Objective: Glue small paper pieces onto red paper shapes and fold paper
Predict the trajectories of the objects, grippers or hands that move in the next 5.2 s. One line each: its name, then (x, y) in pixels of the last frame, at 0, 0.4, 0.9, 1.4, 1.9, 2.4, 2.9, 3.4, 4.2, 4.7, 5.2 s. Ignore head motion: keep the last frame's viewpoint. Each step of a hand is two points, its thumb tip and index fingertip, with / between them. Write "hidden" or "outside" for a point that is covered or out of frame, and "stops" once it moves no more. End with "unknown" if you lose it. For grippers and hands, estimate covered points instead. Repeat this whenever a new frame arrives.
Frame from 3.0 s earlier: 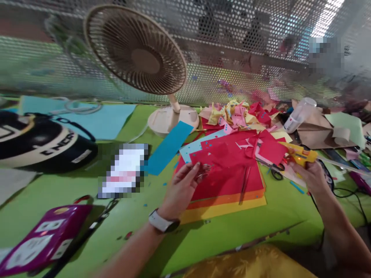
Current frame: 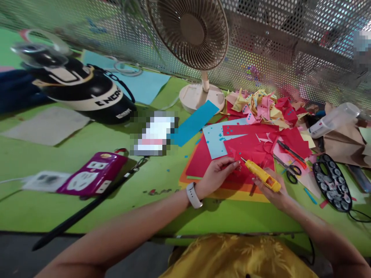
yellow hot glue gun: (262, 175) (262, 175) (262, 175) (261, 175) (261, 175) (261, 176) (263, 176) (323, 173) (324, 186) stops
red paper cutout shape: (246, 160) (247, 160) (247, 160) (246, 160) (246, 160) (246, 160) (247, 160) (246, 159) (240, 154) (222, 129) (221, 130)
metal tweezers: (254, 185) (254, 185) (254, 185) (254, 185) (254, 185) (254, 185) (254, 185) (254, 185) (254, 185) (256, 178) (268, 158)
left hand: (241, 164)/(241, 168) (241, 165)/(241, 168) (241, 165)/(240, 169) (240, 165)/(239, 169) (239, 165)/(239, 169) (239, 165)/(239, 169) (239, 164)/(239, 170) (240, 165)/(238, 168) (231, 153)/(228, 151) (211, 132)/(208, 132) (212, 131)/(210, 132)
right hand: (254, 181)/(262, 185) (255, 180)/(264, 185) (254, 181)/(265, 186) (255, 180)/(264, 186) (255, 182)/(265, 187) (255, 181)/(264, 186) (255, 181)/(264, 187) (312, 176)/(309, 174) (325, 191)/(328, 181) (257, 184)/(252, 183) (261, 160)/(260, 161)

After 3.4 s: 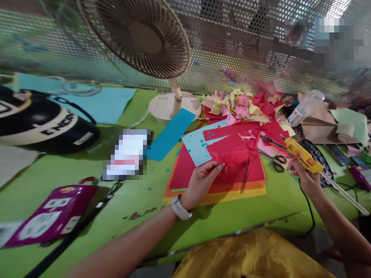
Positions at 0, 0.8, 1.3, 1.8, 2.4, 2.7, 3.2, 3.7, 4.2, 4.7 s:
yellow hot glue gun: (302, 156) (308, 167) stops
red paper cutout shape: (230, 159) (222, 156) (199, 134) (198, 135) (196, 135) stops
metal tweezers: (246, 175) (246, 175) (243, 174) (244, 153) (231, 135) (218, 125) (216, 128) (217, 126) (215, 127) (214, 129)
left hand: (224, 165)/(224, 169) (212, 156)/(210, 155) (187, 139)/(185, 140) (187, 138)/(187, 140) (185, 137)/(186, 139) (186, 138)/(185, 140) (187, 139)/(185, 141) (186, 139)/(186, 141) (184, 139)/(183, 141) (184, 139)/(183, 141)
right hand: (293, 161)/(291, 160) (309, 172)/(311, 162) (247, 180)/(242, 180) (245, 156)/(244, 157) (228, 141)/(228, 140) (214, 127)/(216, 128) (213, 130)/(215, 130) (213, 127)/(215, 129) (211, 129)/(212, 129) (209, 132)/(209, 131)

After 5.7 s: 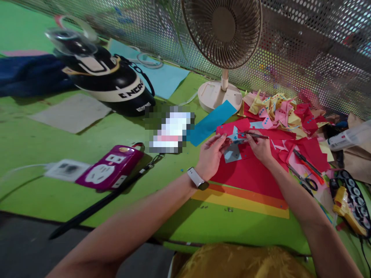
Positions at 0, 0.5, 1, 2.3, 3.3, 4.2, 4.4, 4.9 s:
metal tweezers: (256, 135) (256, 136) (255, 136) (256, 135) (256, 135) (258, 142) (258, 142) (260, 140)
left hand: (227, 135)/(223, 136) (227, 135)/(224, 136) (227, 135)/(225, 136) (227, 135)/(226, 137) (227, 135)/(224, 136) (234, 141)/(233, 142) stops
right hand: (246, 135)/(244, 134) (246, 135)/(244, 134) (246, 136)/(243, 134) (247, 135)/(246, 133) (247, 135)/(245, 134) (247, 143)/(243, 138) (246, 143)/(242, 138) (249, 139)/(247, 137)

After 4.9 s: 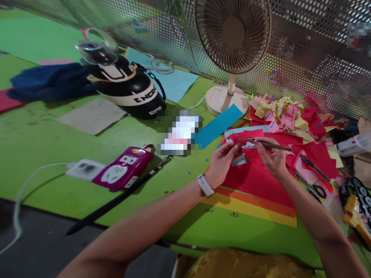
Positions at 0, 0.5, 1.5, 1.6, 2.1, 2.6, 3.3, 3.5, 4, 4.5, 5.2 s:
metal tweezers: (267, 144) (268, 144) (267, 144) (267, 144) (267, 144) (268, 143) (270, 142) (270, 142) (269, 142) (269, 142) (277, 178)
right hand: (256, 143)/(253, 141) (256, 143)/(254, 140) (255, 143)/(254, 140) (255, 143)/(254, 141) (256, 144)/(255, 141) (257, 143)/(256, 140) (258, 141)/(257, 139) (259, 140)/(258, 139) (258, 140)/(257, 139) (258, 140)/(258, 139) (281, 173)/(268, 168)

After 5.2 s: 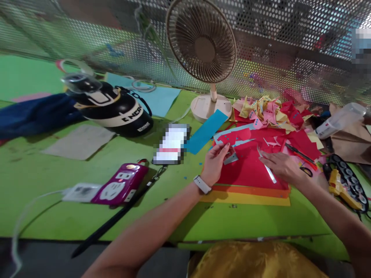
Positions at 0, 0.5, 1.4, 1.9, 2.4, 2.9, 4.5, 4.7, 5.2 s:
yellow hot glue gun: (339, 186) (339, 186) (356, 171) (320, 166) (286, 162) (256, 158) hidden (280, 156) (339, 179)
left hand: (230, 145)/(230, 146) (230, 146)/(229, 146) (231, 147)/(231, 148) (235, 148)/(236, 151) (235, 149)/(236, 151) (235, 149)/(237, 151) (234, 149)/(235, 151) (231, 147)/(232, 149) (227, 144)/(227, 145)
right hand: (270, 162)/(258, 160) (308, 176)/(298, 167) (341, 174)/(339, 170) unknown

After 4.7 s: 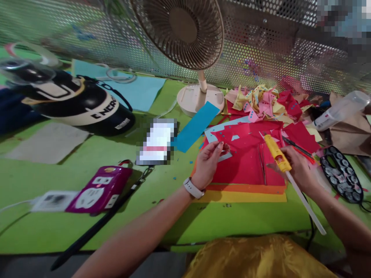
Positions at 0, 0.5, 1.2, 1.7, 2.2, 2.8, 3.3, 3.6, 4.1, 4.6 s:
yellow hot glue gun: (277, 154) (337, 172) (333, 177) stops
red paper cutout shape: (232, 138) (226, 134) (220, 131) (221, 131) (221, 131) (224, 135) stops
metal tweezers: (263, 164) (263, 164) (261, 165) (263, 151) (258, 148) (250, 148) (249, 148) (252, 145) stops
left hand: (224, 144)/(225, 145) (219, 141)/(220, 141) (211, 136)/(210, 137) (212, 135)/(211, 137) (214, 136)/(213, 137) (216, 137)/(216, 138) stops
right hand: (271, 163)/(278, 158) (329, 179)/(339, 177) (268, 178)/(259, 176) (254, 155)/(253, 151) (250, 150)/(248, 147) (242, 149)/(240, 148) stops

